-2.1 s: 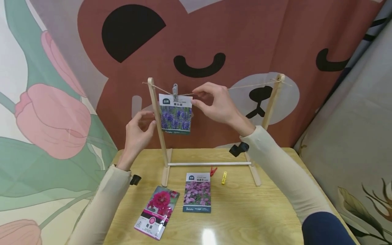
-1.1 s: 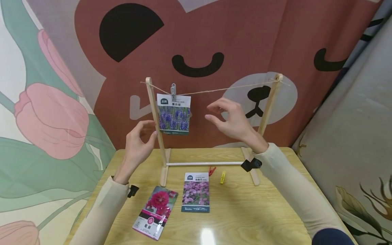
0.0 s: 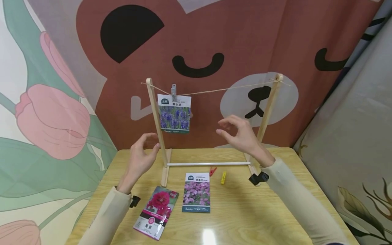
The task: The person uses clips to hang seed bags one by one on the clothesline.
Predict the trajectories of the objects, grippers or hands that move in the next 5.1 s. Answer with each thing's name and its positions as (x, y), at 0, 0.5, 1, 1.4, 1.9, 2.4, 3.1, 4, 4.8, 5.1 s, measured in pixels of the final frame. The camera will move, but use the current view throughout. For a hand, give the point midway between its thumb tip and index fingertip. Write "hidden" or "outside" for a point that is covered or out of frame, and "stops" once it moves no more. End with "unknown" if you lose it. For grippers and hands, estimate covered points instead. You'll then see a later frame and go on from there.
left hand: (159, 141) (157, 144) (155, 149) (155, 151) (152, 155) (150, 161) (149, 165) (149, 173) (153, 181) (155, 187)
right hand: (219, 129) (220, 135) (224, 141) (224, 143) (227, 147) (229, 153) (229, 158) (229, 162) (229, 167) (227, 169)

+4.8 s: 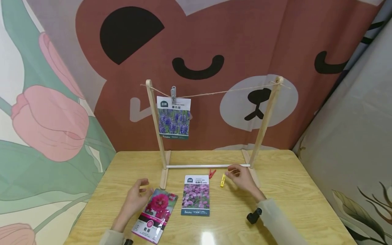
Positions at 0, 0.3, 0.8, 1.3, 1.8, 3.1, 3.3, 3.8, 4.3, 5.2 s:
left hand: (151, 185) (153, 192) (155, 199) (156, 204) (158, 203) (154, 199) (153, 199) (152, 200) (152, 199) (153, 196)

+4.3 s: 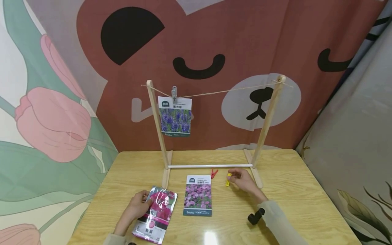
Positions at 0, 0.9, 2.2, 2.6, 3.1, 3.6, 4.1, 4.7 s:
magenta hollyhock seed packet: (156, 215) (157, 211) (163, 205) (165, 202) (169, 197) (175, 191) (178, 189) (180, 185)
yellow clothespin: (228, 180) (229, 179) (230, 172) (231, 171) stops
left hand: (154, 200) (155, 196) (160, 191) (162, 188) (166, 183) (171, 179) (174, 177) (176, 173)
right hand: (230, 175) (230, 174) (231, 169) (232, 167) (232, 166) stops

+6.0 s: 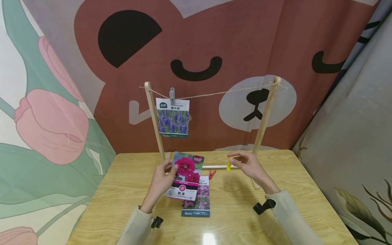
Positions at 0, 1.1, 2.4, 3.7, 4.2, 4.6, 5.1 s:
magenta hollyhock seed packet: (185, 176) (190, 172) (196, 165) (198, 157) (201, 153) (202, 149) (202, 146)
yellow clothespin: (230, 164) (230, 159) (229, 152) (231, 142) (232, 136) (231, 131) (230, 124)
left hand: (180, 166) (184, 161) (189, 155) (191, 147) (194, 144) (194, 140) (194, 138)
right hand: (230, 158) (230, 153) (230, 150) (232, 139) (234, 133) (233, 128) (232, 122)

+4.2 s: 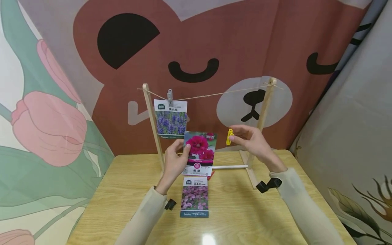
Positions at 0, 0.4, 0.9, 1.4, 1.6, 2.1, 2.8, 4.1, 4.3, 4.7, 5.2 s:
magenta hollyhock seed packet: (199, 154) (200, 149) (200, 147) (200, 145) (200, 143) (202, 140) (205, 135) (209, 128) stops
yellow clothespin: (229, 137) (228, 131) (227, 125) (228, 119) (229, 117) (229, 112) (227, 107) (223, 99) (222, 98) (221, 95) (220, 92)
left hand: (192, 145) (192, 141) (192, 139) (192, 136) (192, 135) (194, 132) (197, 128) (200, 120) stops
right hand: (231, 134) (230, 129) (229, 122) (231, 116) (231, 114) (231, 107) (230, 101) (225, 92) (224, 91) (223, 88) (221, 85)

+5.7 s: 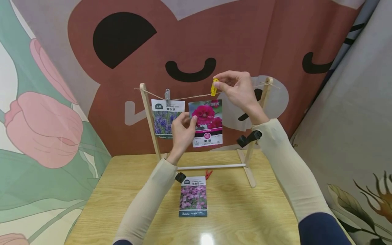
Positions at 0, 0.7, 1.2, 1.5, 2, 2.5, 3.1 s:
yellow clothespin: (214, 87) (212, 88) (211, 90) (210, 91) (210, 92) stops
right hand: (216, 80) (212, 81) (211, 83) (211, 84) (210, 86) stops

